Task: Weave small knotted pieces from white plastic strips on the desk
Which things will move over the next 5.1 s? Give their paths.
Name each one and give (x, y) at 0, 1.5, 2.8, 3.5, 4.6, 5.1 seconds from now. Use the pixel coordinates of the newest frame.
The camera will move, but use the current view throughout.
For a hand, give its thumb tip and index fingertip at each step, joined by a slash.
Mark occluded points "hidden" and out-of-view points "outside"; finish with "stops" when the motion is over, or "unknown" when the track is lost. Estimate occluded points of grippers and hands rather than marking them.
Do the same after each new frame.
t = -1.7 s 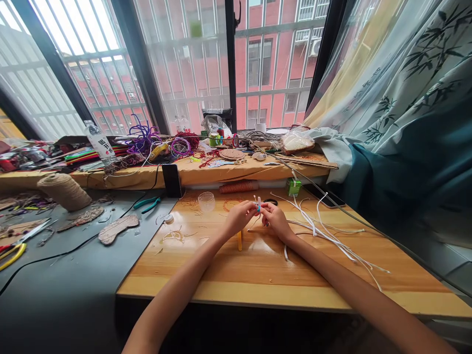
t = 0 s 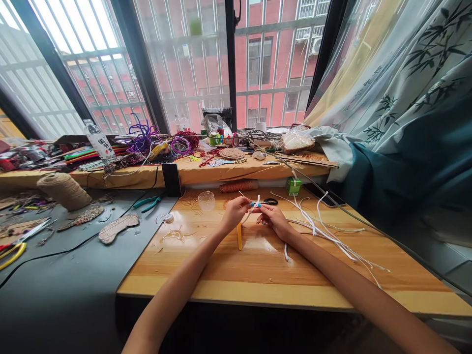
right hand: (258, 207)/(253, 208) (254, 211)/(251, 216) (250, 214)/(246, 219) (253, 209)/(250, 214) stops

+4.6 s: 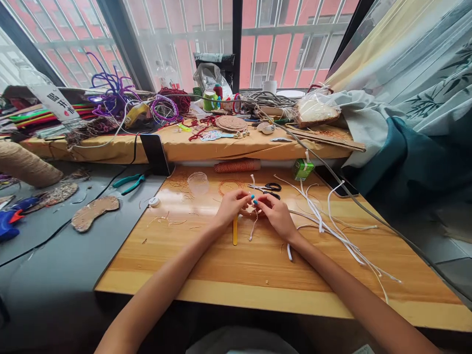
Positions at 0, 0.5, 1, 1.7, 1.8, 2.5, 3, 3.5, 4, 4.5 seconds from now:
right hand: (257, 202)/(254, 202) (258, 202)/(251, 204) (259, 205)/(254, 213) (255, 208)/(254, 216) (255, 207)/(255, 216) (255, 207)/(251, 214) (257, 203)/(252, 208) (255, 207)/(249, 209) (255, 209)/(251, 214) (256, 208)/(253, 215)

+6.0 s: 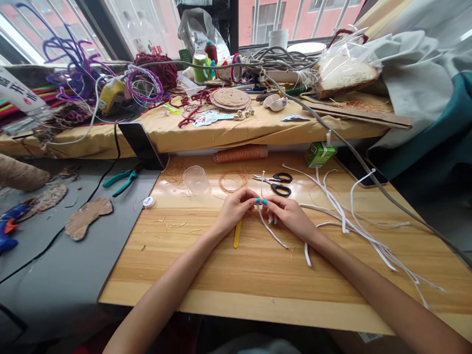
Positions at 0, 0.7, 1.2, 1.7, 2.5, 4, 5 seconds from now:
left hand: (260, 200)/(258, 200) (259, 202)/(262, 200) (258, 200)/(260, 198) (257, 199)/(257, 198) (258, 198)/(256, 189) (260, 200)/(260, 201) (258, 199)/(257, 197)
right hand: (265, 203)/(259, 208) (267, 202)/(258, 200) (266, 204)/(254, 201) (264, 206)/(254, 207) (263, 207)/(260, 214) (262, 211)/(262, 222) (265, 201)/(259, 211)

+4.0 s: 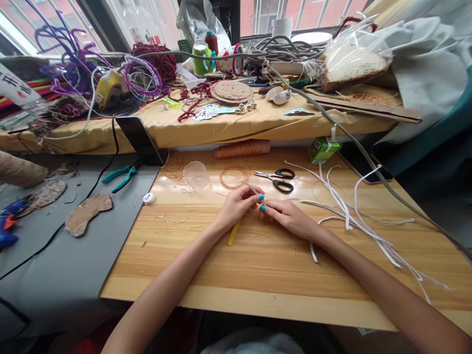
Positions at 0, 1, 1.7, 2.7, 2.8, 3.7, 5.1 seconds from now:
right hand: (264, 208)/(264, 219) (268, 198)/(261, 208) (266, 203)/(261, 214) (264, 205)/(257, 203) (265, 203)/(257, 202) (266, 202)/(258, 202) (264, 206)/(263, 215)

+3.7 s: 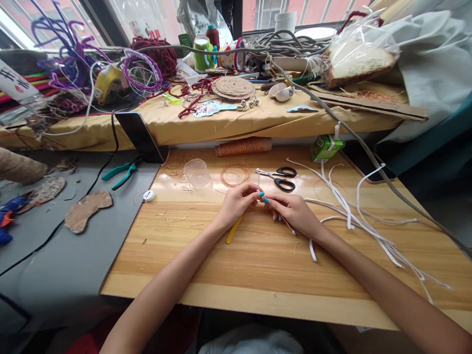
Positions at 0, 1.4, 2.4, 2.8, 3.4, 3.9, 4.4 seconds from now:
flat yellow stick: (233, 230) (233, 228) (236, 230) (241, 228) stops
right hand: (268, 201)/(259, 200) (266, 204)/(264, 213) (264, 206)/(258, 209) (268, 201)/(260, 201) (269, 200)/(259, 196) stops

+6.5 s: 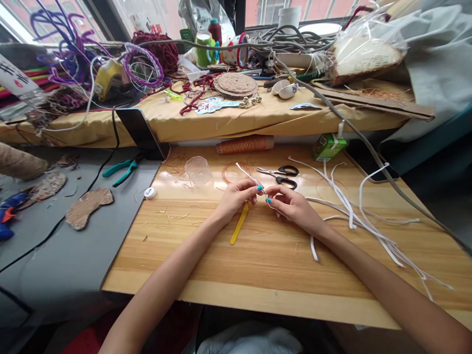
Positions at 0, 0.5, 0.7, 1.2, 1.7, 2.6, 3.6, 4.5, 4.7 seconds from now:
flat yellow stick: (239, 225) (239, 225) (238, 225) (240, 226) (240, 226) (237, 226) (229, 225) stops
left hand: (262, 188)/(263, 190) (262, 190)/(262, 192) (260, 188)/(262, 190) (262, 190)/(264, 189) (260, 189)/(263, 188) (263, 194)/(270, 191) (266, 198)/(271, 196) (265, 192)/(265, 188) (262, 189)/(263, 188)
right hand: (269, 200)/(265, 195) (270, 203)/(267, 194) (271, 197)/(264, 192) (268, 201)/(259, 199) (270, 202)/(268, 190) (273, 196)/(266, 193) (268, 200)/(267, 207) (270, 201)/(263, 203) (269, 201)/(265, 203)

